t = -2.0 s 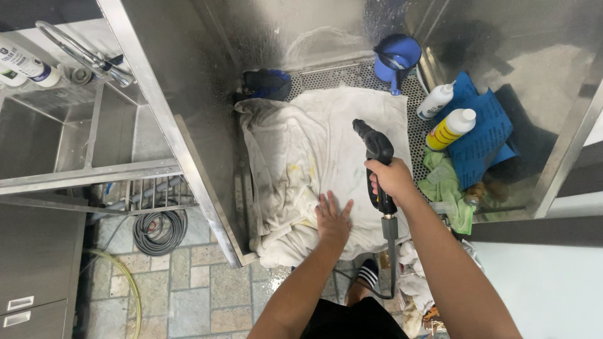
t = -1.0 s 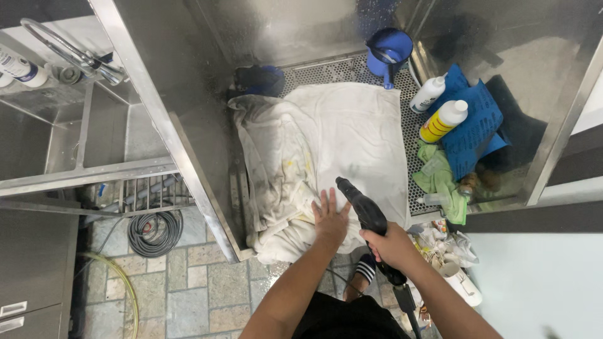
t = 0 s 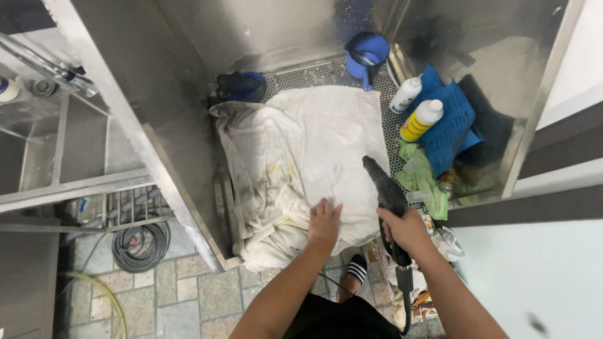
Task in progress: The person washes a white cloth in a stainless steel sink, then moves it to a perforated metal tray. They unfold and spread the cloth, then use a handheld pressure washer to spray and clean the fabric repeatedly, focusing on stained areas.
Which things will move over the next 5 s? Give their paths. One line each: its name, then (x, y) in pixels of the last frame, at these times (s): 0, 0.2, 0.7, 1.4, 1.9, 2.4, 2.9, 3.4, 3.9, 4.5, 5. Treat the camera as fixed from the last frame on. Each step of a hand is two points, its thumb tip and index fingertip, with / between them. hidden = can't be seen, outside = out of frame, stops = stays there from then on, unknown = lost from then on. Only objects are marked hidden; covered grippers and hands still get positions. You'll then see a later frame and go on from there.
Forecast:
stained white towel: (306, 174) (304, 177) (306, 175) (309, 172) (310, 168) (309, 170) (316, 168) (307, 174) (322, 170) (314, 172) (313, 171)
black pressure spray gun: (394, 202) (407, 178) (406, 162) (426, 187) (452, 201) (444, 194) (383, 183) (352, 171) (365, 183) (361, 185) (361, 187)
left hand: (331, 224)/(337, 204) (331, 224)/(336, 203) (331, 223)/(338, 203) (368, 213)/(364, 195) (392, 198)/(388, 183) (416, 186)/(415, 184) (300, 194)/(295, 181) (279, 194)/(268, 191) (237, 114)/(236, 105) (225, 113)/(213, 111) (258, 172)/(246, 168)
right hand: (377, 211)/(384, 228) (391, 186)/(394, 197) (392, 167)/(394, 175) (414, 198)/(412, 201) (441, 216)/(438, 217) (438, 213)/(435, 213) (379, 198)/(381, 198) (346, 183)/(350, 187) (359, 198)/(365, 198) (355, 201)/(363, 195) (356, 200)/(360, 202)

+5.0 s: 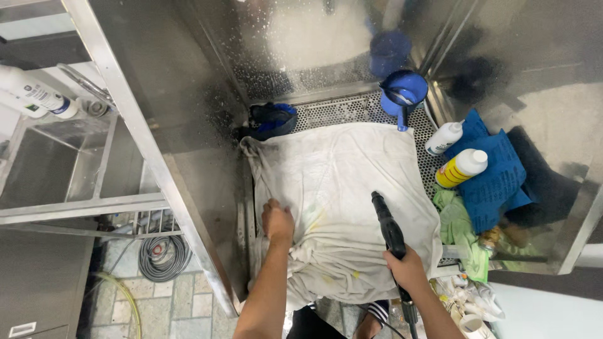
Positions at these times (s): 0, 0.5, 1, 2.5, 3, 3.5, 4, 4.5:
stained white towel: (342, 212) (339, 214) (342, 213) (329, 217) stops
black pressure spray gun: (393, 237) (393, 239) (389, 251) (357, 259) (349, 232) (341, 212) (352, 216) (362, 222)
left hand: (285, 207)/(274, 202) (290, 215)/(286, 211) (327, 258)/(331, 238) (326, 285)/(338, 260) stops
right hand: (386, 252)/(390, 254) (387, 254)/(391, 255) (380, 264)/(386, 270) (342, 274)/(350, 287) (335, 243)/(340, 252) (329, 224)/(333, 231) (341, 229)/(345, 238) (350, 235)/(355, 246)

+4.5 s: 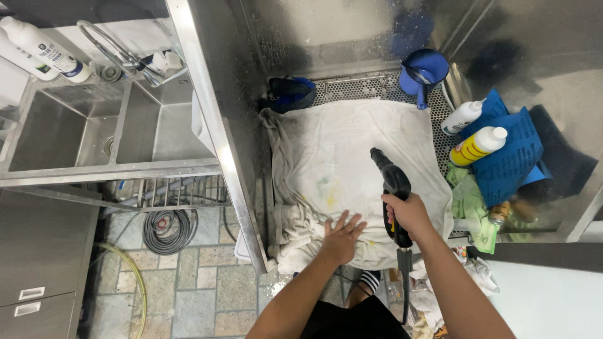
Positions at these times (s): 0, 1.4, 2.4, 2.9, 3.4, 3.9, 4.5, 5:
black pressure spray gun: (397, 186) (382, 269) (356, 228) (341, 199) (348, 186) (373, 180) (408, 185) (445, 187)
left hand: (349, 245)/(364, 223) (340, 239)/(344, 216) (338, 240)/(342, 218) (337, 240)/(339, 221) (337, 239)/(341, 218) (337, 239)/(342, 218) (338, 241)/(343, 219) (341, 240)/(347, 218)
right hand: (384, 197)/(388, 207) (369, 281)/(379, 301) (344, 240)/(352, 255) (330, 209)/(335, 218) (334, 196)/(341, 206) (359, 188)/(362, 197) (392, 193)/(394, 202) (430, 192)/(430, 201)

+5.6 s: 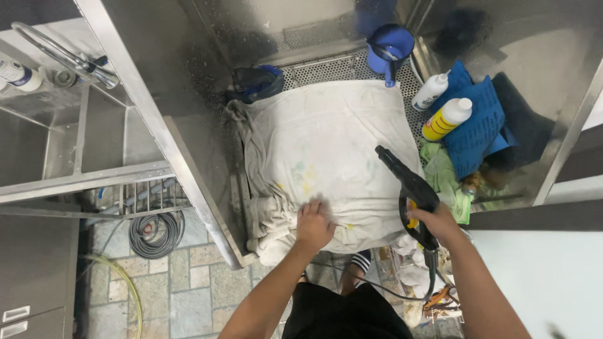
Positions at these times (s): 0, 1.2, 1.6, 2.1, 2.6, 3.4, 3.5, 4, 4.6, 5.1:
stained white towel: (330, 166) (338, 166) (339, 170) (351, 173) (350, 171) (345, 169) (344, 168) (337, 165) (325, 163) (322, 166)
black pressure spray gun: (417, 193) (437, 189) (446, 187) (371, 155) (374, 143) (384, 163) (387, 163) (383, 159) (343, 173) (306, 186)
left hand: (332, 223)/(326, 203) (404, 172)/(401, 165) (395, 165)/(394, 165) (266, 129)/(263, 127) (302, 191)/(288, 194) (284, 134)/(269, 125) (279, 130)/(268, 121) (247, 122)/(237, 113) (262, 190)/(253, 175) (316, 219)/(312, 202)
right hand: (410, 213)/(409, 204) (433, 211)/(431, 205) (439, 206)/(437, 201) (367, 170)/(369, 172) (369, 157)/(371, 158) (379, 177)/(381, 178) (380, 177)/(383, 179) (378, 175)/(381, 176) (338, 192)/(342, 193) (299, 200)/(306, 206)

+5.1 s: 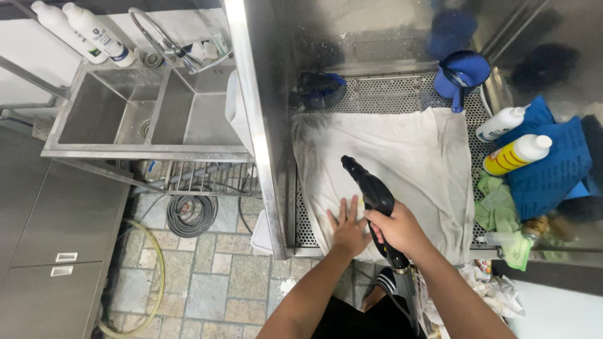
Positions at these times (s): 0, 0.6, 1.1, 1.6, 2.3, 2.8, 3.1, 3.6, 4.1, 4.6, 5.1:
stained white towel: (384, 183) (390, 184) (387, 189) (403, 186) stops
black pressure spray gun: (379, 202) (402, 191) (499, 203) (522, 185) (417, 193) (402, 181) (397, 172) (389, 160) (387, 157) (386, 154) (414, 170)
left hand: (368, 235)/(366, 217) (382, 226)/(379, 213) (406, 154)/(405, 140) (449, 145)/(448, 143) (390, 215)/(384, 192) (384, 226)/(383, 196) (384, 226)/(382, 197) (383, 224)/(381, 196) (383, 224)/(381, 197) (383, 224)/(381, 198) (384, 225)/(383, 194)
right hand: (368, 214)/(374, 221) (389, 205)/(390, 207) (488, 217)/(485, 220) (511, 203)/(506, 203) (408, 203)/(411, 208) (390, 190)/(392, 197) (385, 181)/(388, 188) (379, 171)/(382, 177) (376, 167)/(379, 173) (374, 166)/(378, 172) (403, 182)/(406, 187)

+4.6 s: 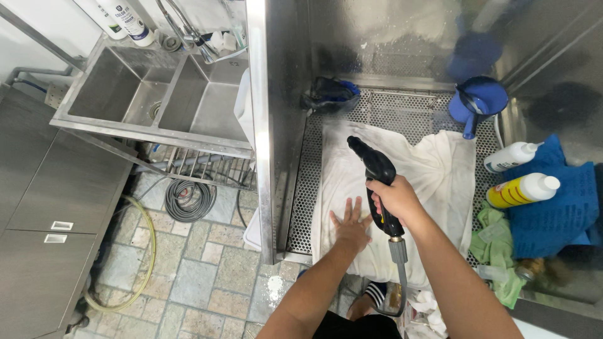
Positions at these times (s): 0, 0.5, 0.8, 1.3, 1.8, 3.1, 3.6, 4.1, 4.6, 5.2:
black pressure spray gun: (381, 173) (407, 194) (427, 205) (440, 208) (437, 213) (409, 185) (401, 180) (388, 188) (376, 186) (383, 185)
left hand: (370, 241)/(373, 215) (371, 242)/(375, 210) (372, 243)/(376, 212) (377, 231)/(377, 219) (371, 226)/(370, 220) (376, 233)/(383, 202) (375, 233)/(382, 201) (375, 233)/(374, 204) (373, 232)/(371, 208) (373, 232)/(371, 209)
right hand: (368, 184)/(370, 190) (395, 204)/(397, 209) (413, 213)/(415, 219) (424, 217)/(423, 221) (422, 221)/(424, 230) (396, 193)/(399, 202) (388, 188)/(392, 196) (378, 196)/(382, 206) (367, 197)/(370, 205) (373, 194)/(377, 202)

